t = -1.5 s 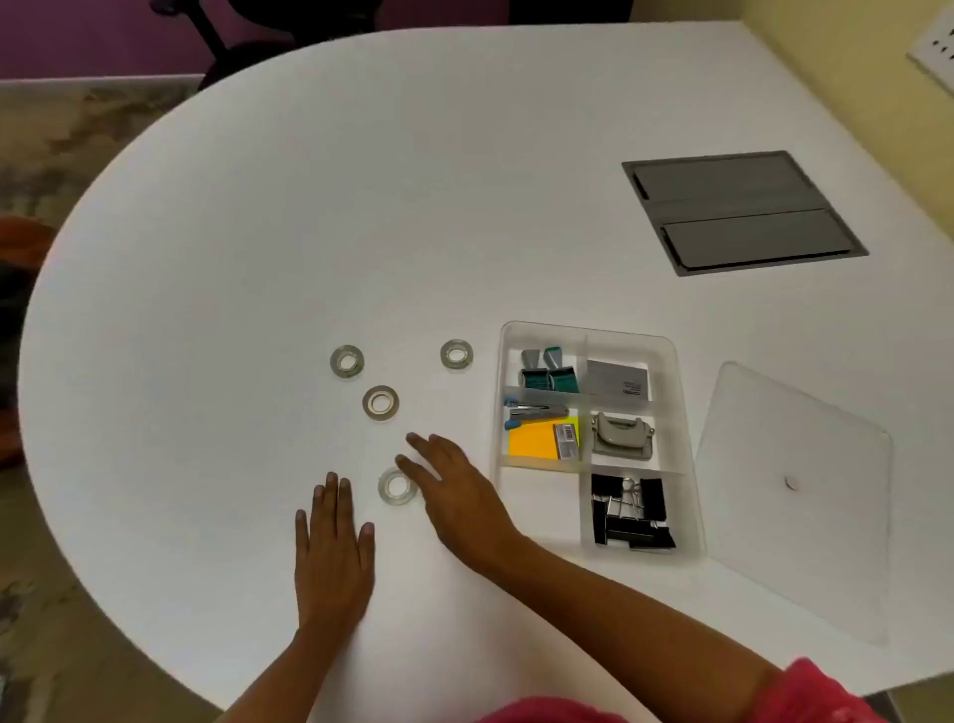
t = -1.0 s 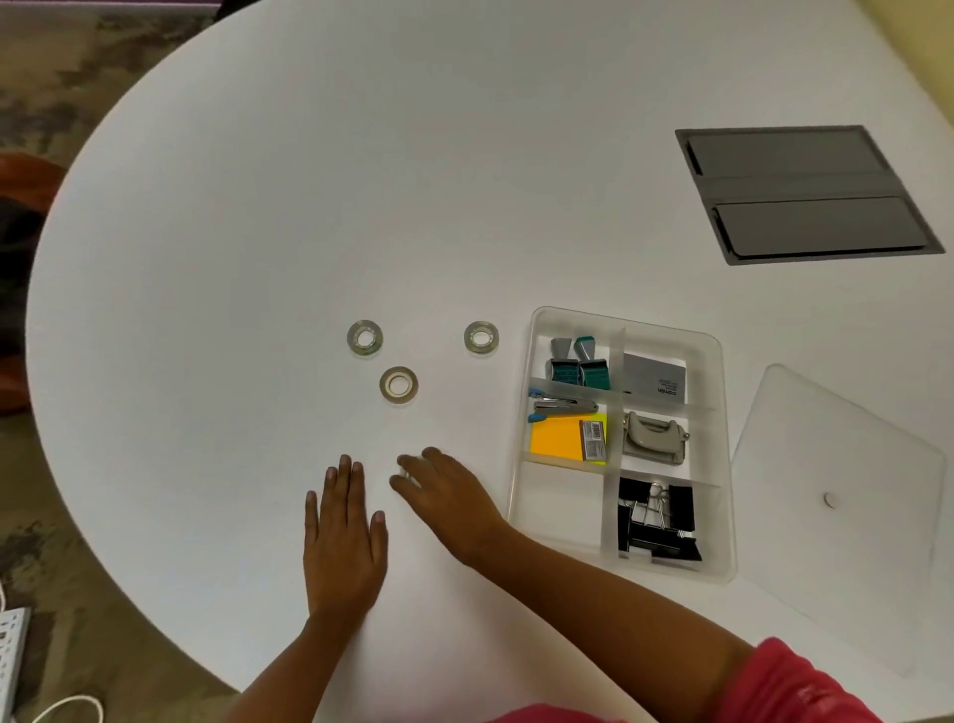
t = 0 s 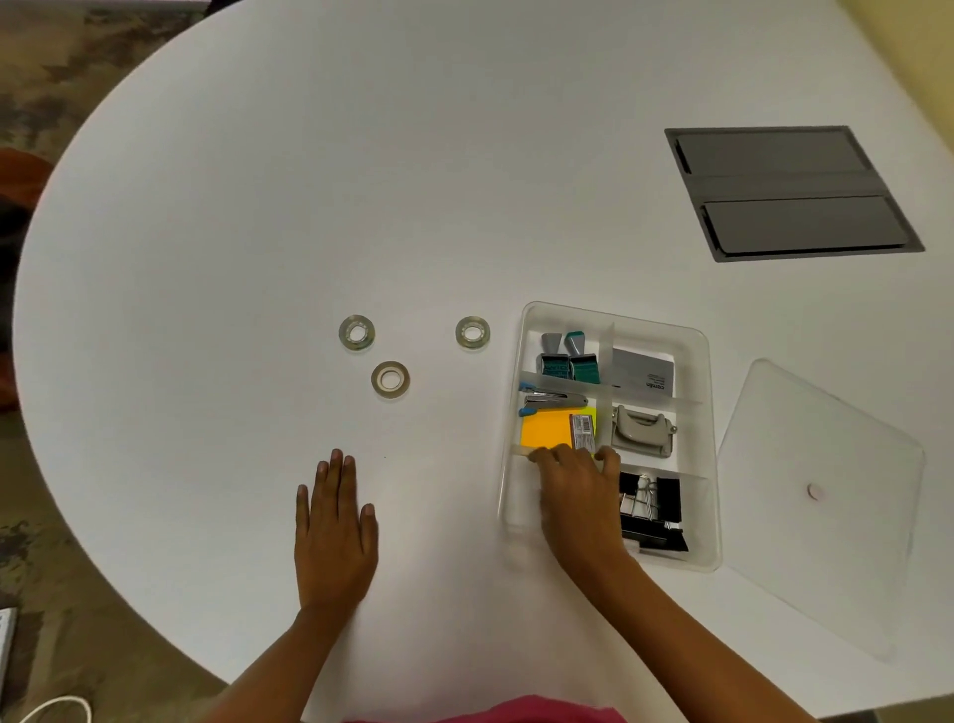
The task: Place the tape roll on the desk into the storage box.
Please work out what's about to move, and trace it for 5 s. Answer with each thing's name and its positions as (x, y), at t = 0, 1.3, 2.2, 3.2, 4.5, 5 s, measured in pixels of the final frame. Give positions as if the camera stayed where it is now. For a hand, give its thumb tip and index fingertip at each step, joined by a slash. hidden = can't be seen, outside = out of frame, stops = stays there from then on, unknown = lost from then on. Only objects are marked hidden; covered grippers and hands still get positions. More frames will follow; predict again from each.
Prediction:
yellowish tape roll: (391, 379) (511, 411) (526, 484) stops
clear tape roll: (473, 332) (473, 332) (473, 332) (503, 383) (562, 513) (562, 513)
right hand: (558, 498)/(539, 460) (509, 438)/(493, 402) (532, 436)/(515, 412) (496, 405)/(493, 362) (390, 359)/(354, 313) (374, 371)/(352, 344)

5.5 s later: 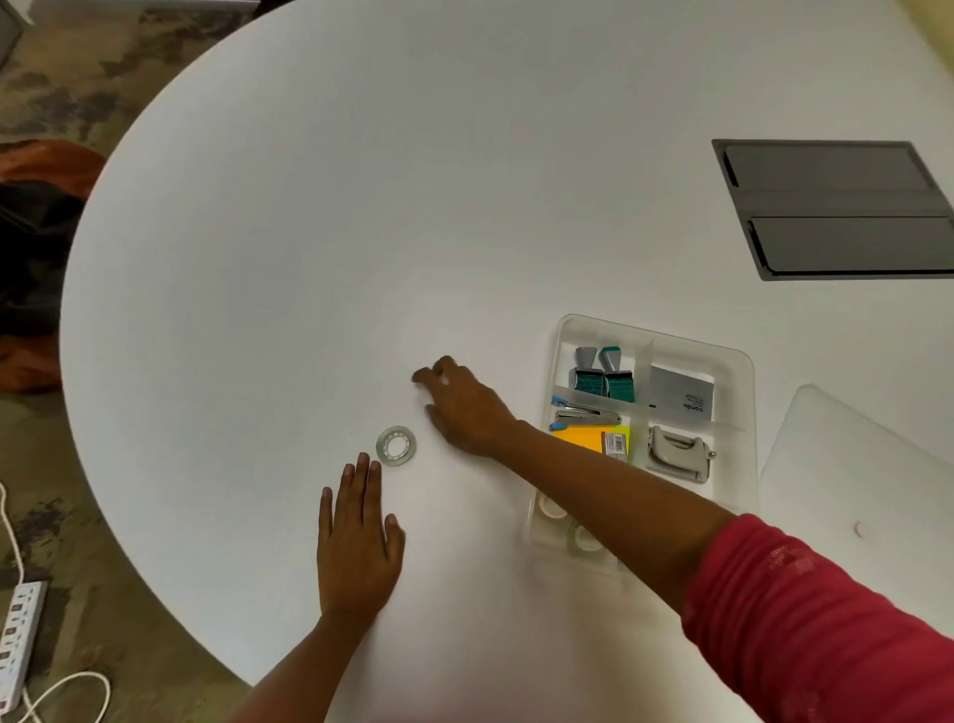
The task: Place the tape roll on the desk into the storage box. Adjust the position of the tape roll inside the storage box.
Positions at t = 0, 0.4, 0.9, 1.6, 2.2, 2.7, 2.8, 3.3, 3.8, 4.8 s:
clear tape roll: (595, 507) (595, 507) (595, 507) (595, 507) (620, 492) (597, 509) (597, 511) (597, 511) (601, 534) (597, 537)
clear tape roll: (395, 446) (407, 448) (567, 505) (556, 532) stops
left hand: (384, 519)/(369, 467) (384, 517)/(369, 467) (383, 509)/(382, 468) (554, 506)/(561, 482) (539, 487)/(534, 481) stops
right hand: (433, 405)/(419, 372) (418, 454)/(396, 426) (548, 514)/(566, 479) (644, 532)/(633, 516) (612, 540)/(619, 520) (617, 560)/(616, 549) (617, 557)/(614, 546) (612, 523)/(609, 510) (619, 544)/(618, 540) (606, 553)/(614, 544)

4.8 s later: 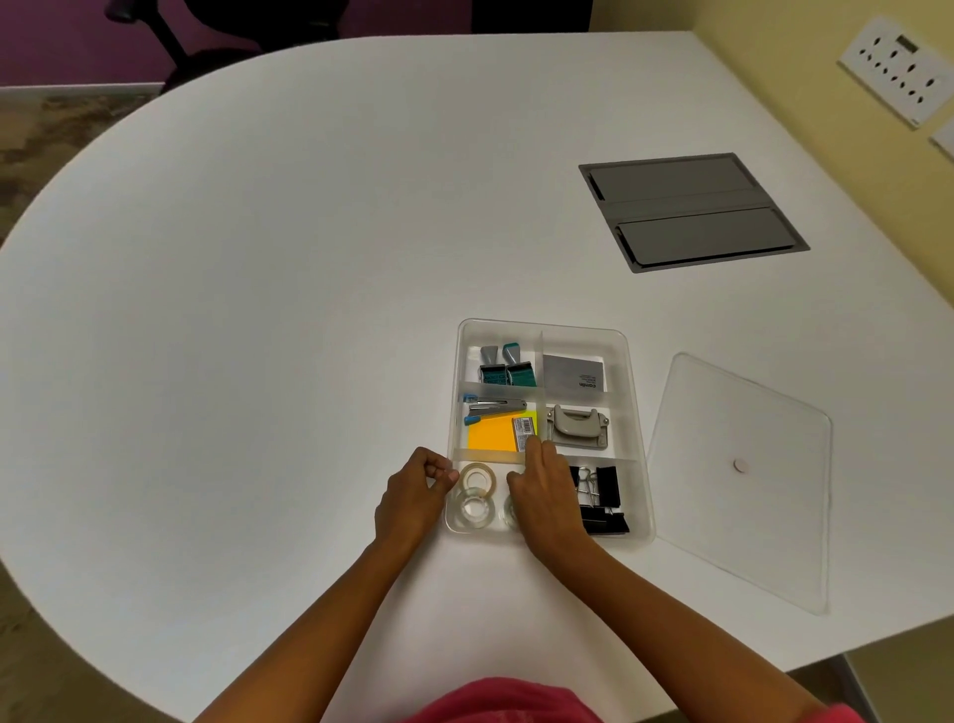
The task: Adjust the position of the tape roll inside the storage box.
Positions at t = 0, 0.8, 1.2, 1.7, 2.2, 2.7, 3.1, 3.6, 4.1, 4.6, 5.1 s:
clear tape roll: (474, 510) (471, 505) (474, 481) (480, 485) (483, 505) (476, 505) (477, 508) (484, 506) (484, 506) (479, 505) (476, 509)
right hand: (524, 523)/(528, 512) (495, 518)/(494, 507) (480, 511)/(491, 491) (497, 520)/(496, 510) (497, 509)/(493, 500) (480, 483)/(462, 467) (481, 494)/(467, 483) (528, 490)/(504, 460) (501, 491)/(476, 459) (485, 495)/(461, 461) (632, 474)/(616, 451)

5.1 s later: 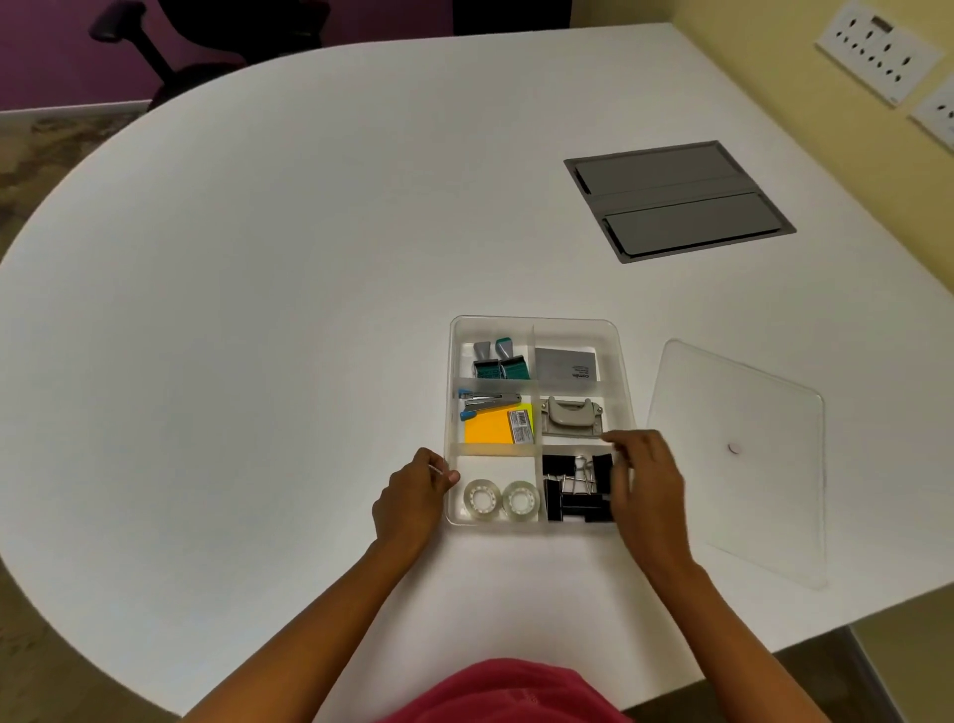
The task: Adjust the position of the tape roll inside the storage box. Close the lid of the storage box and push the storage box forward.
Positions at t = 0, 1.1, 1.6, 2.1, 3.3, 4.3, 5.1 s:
clear plastic lid: (735, 449) (746, 458) (778, 458) (640, 316) (540, 424) stops
left hand: (451, 466)/(441, 468) (427, 472)/(422, 482) (427, 474)/(421, 483) (429, 480)/(432, 486) (426, 499)/(435, 504) (442, 463)/(438, 468) (465, 311)/(457, 333)
right hand: (624, 458)/(607, 437) (645, 511)/(649, 520) (712, 453)/(708, 469) (808, 439)/(782, 427) (626, 533)/(630, 550) (621, 488)/(636, 502) (615, 367)/(627, 371)

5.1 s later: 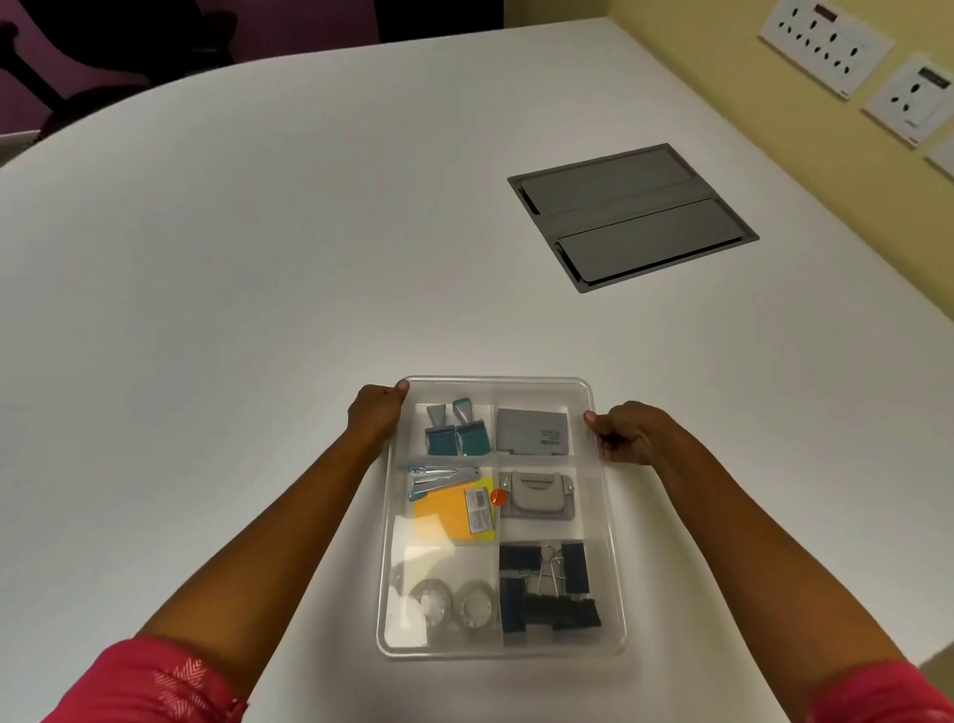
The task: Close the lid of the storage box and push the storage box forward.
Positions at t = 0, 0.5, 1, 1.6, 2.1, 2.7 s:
left hand: (405, 378)/(399, 400) (415, 372)/(401, 388) (415, 375)/(400, 388) (442, 557)/(404, 497) (454, 557)/(407, 490) (436, 475)/(398, 427)
right hand: (584, 425)/(598, 432) (575, 387)/(588, 401) (573, 387)/(584, 398) (575, 543)/(613, 502) (580, 538)/(619, 487) (546, 467)/(589, 418)

